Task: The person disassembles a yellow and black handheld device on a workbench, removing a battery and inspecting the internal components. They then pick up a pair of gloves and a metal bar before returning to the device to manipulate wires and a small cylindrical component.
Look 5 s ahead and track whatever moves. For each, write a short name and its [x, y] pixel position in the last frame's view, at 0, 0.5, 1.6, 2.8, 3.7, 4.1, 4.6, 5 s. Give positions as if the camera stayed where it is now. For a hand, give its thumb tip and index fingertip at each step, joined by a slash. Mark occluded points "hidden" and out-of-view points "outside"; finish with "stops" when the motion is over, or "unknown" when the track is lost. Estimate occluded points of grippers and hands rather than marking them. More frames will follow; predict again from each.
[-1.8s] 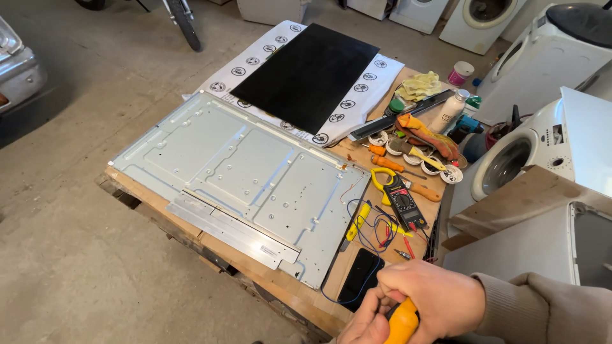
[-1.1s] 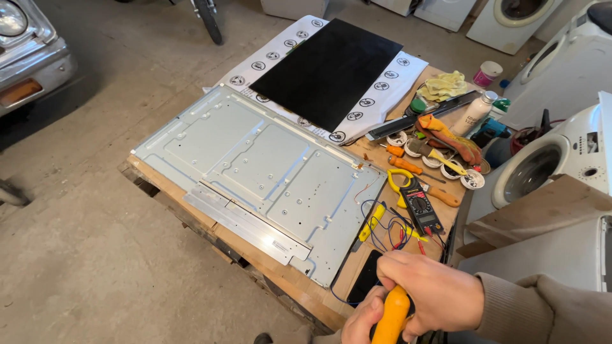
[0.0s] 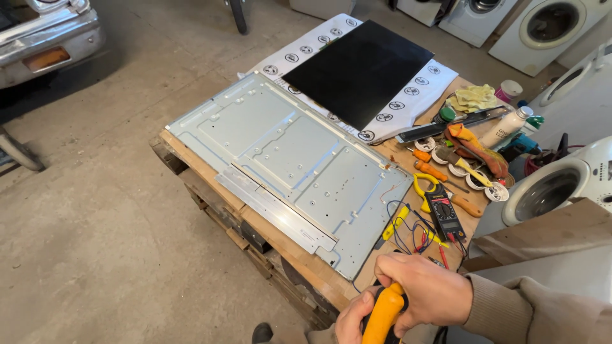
yellow rubber multimeter holster: [382, 316] [352, 309] [359, 297] [369, 308] [372, 306] [389, 307] [391, 321] [385, 320]
black digital multimeter body: [369, 311] [340, 307] [372, 304] [385, 314] [388, 314] [379, 296] [381, 305] [376, 306]
left hand: [365, 295]/[394, 290] [336, 286]/[369, 279] [340, 277]/[370, 276] [353, 285]/[384, 280] [346, 283]/[382, 278] [364, 286]/[391, 273] [381, 296]/[384, 275] [376, 291]/[379, 277]
right hand: [400, 335]/[389, 281] [367, 328]/[363, 276] [379, 320]/[394, 266] [395, 326]/[392, 273] [396, 324]/[406, 274] [383, 335]/[386, 281] [394, 306]/[391, 288] [396, 303]/[390, 283]

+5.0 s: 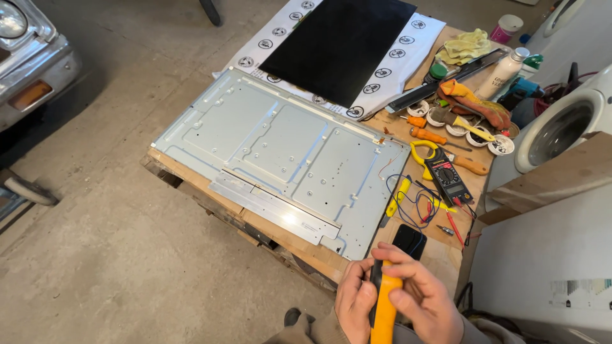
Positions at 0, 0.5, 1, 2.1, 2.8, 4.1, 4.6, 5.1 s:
yellow rubber multimeter holster: [386, 311] [399, 310] [411, 317] [374, 313] [363, 312] [365, 304] [373, 310] [361, 317]
black digital multimeter body: [375, 298] [380, 304] [388, 310] [386, 318] [373, 318] [352, 303] [358, 308] [347, 314]
left hand: [372, 284]/[377, 265] [363, 277]/[374, 259] [377, 281]/[368, 238] [366, 308]/[377, 261] [352, 315]/[350, 264] [357, 322]/[355, 274] [364, 328]/[371, 270] [356, 337]/[365, 282]
right hand: [395, 292]/[386, 272] [395, 298]/[393, 258] [414, 269]/[401, 249] [391, 293]/[375, 255] [382, 317]/[359, 265] [386, 331]/[369, 275] [384, 329]/[368, 284] [374, 335]/[355, 287]

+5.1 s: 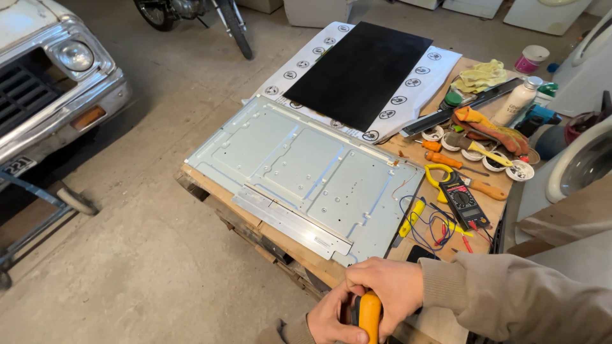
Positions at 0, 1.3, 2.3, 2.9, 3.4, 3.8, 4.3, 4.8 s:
yellow rubber multimeter holster: [369, 319] [404, 315] [474, 316] [460, 335] [463, 326] [471, 331] [480, 337] [486, 336]
black digital multimeter body: [356, 315] [411, 322] [469, 314] [452, 336] [460, 324] [466, 329] [477, 334] [485, 333]
left hand: [362, 336]/[374, 287] [377, 320]/[375, 264] [468, 267]/[482, 263] [465, 291]/[483, 283] [456, 278]/[464, 270] [446, 277]/[450, 272] [459, 282]/[464, 277] [464, 283]/[467, 277]
right hand: [382, 338]/[364, 291] [398, 314]/[397, 307] [467, 315]/[449, 267] [471, 293]/[426, 288] [477, 293]/[436, 262] [492, 309]/[451, 278] [503, 317]/[460, 282] [511, 327]/[469, 289]

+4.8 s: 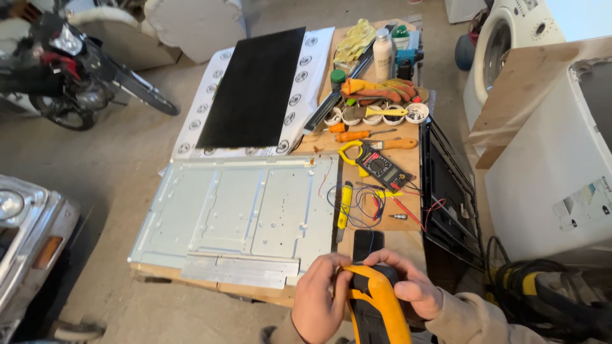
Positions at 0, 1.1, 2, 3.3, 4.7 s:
yellow rubber multimeter holster: [382, 309] [386, 300] [357, 311] [374, 293] [390, 237]
black digital multimeter body: [380, 306] [386, 304] [357, 313] [426, 245] [428, 288]
black battery cover: hidden [372, 276] [348, 289] hidden [427, 271]
left hand: [344, 270]/[344, 263] [355, 311]/[347, 285] [335, 321]/[339, 286] [361, 280]/[344, 257] [416, 265]/[410, 254]
right hand: [400, 288]/[369, 264] [412, 279]/[380, 257] [383, 279]/[356, 268] [475, 213]/[449, 203] [433, 280]/[423, 270]

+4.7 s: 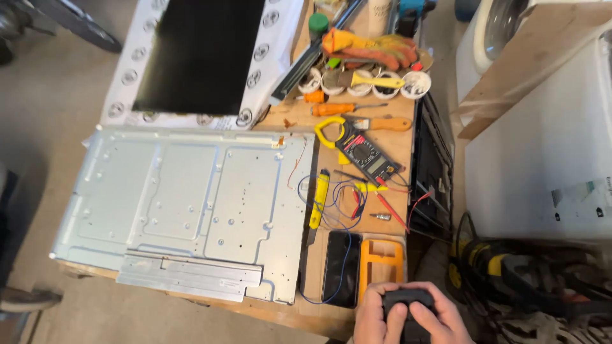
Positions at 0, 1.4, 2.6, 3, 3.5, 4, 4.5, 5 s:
black digital multimeter body: [409, 322] [382, 317] [339, 342] outside outside outside outside outside
black battery cover: [409, 301] [327, 290] hidden hidden hidden hidden hidden hidden
black and orange battery: hidden [390, 279] [342, 295] [337, 303] [336, 337] [332, 340] [328, 341] outside
left hand: [398, 303]/[391, 284] [339, 291]/[334, 281] [316, 314]/[307, 284] [303, 328]/[294, 293] outside/[306, 328] outside/[303, 328] outside/[302, 328] outside
right hand: [414, 305]/[403, 290] [397, 302]/[397, 269] [354, 327]/[349, 276] [348, 339]/[344, 282] outside/[349, 301] outside/[343, 302] outside/[345, 302] outside/[338, 300]

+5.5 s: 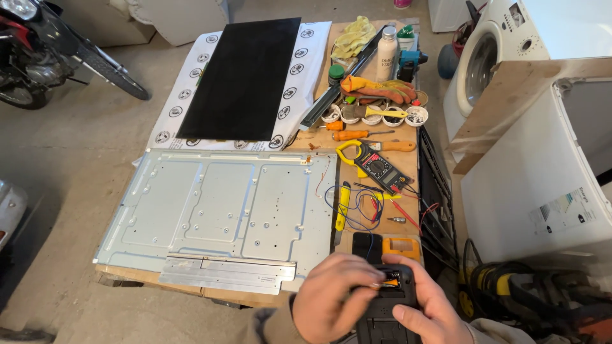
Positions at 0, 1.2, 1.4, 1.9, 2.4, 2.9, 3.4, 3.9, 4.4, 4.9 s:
black digital multimeter body: [389, 311] [397, 278] [396, 278] [391, 267] stops
black and orange battery: [383, 279] [347, 321] [349, 312] [378, 318] [387, 323] [391, 326] [394, 330] stops
left hand: [381, 300]/[383, 287] [342, 327]/[346, 318] [347, 315]/[350, 305] [378, 327]/[360, 301] [378, 330]/[365, 317] [380, 335]/[367, 320] [382, 339]/[372, 323] [385, 337]/[374, 324] stops
right hand: [398, 308]/[386, 259] [404, 260]/[415, 239] [406, 258]/[418, 236] [396, 321]/[387, 310] [404, 332]/[395, 312] [408, 334]/[398, 317] [412, 338]/[401, 331] [412, 335]/[402, 323] [410, 336]/[405, 324] [414, 335]/[405, 328]

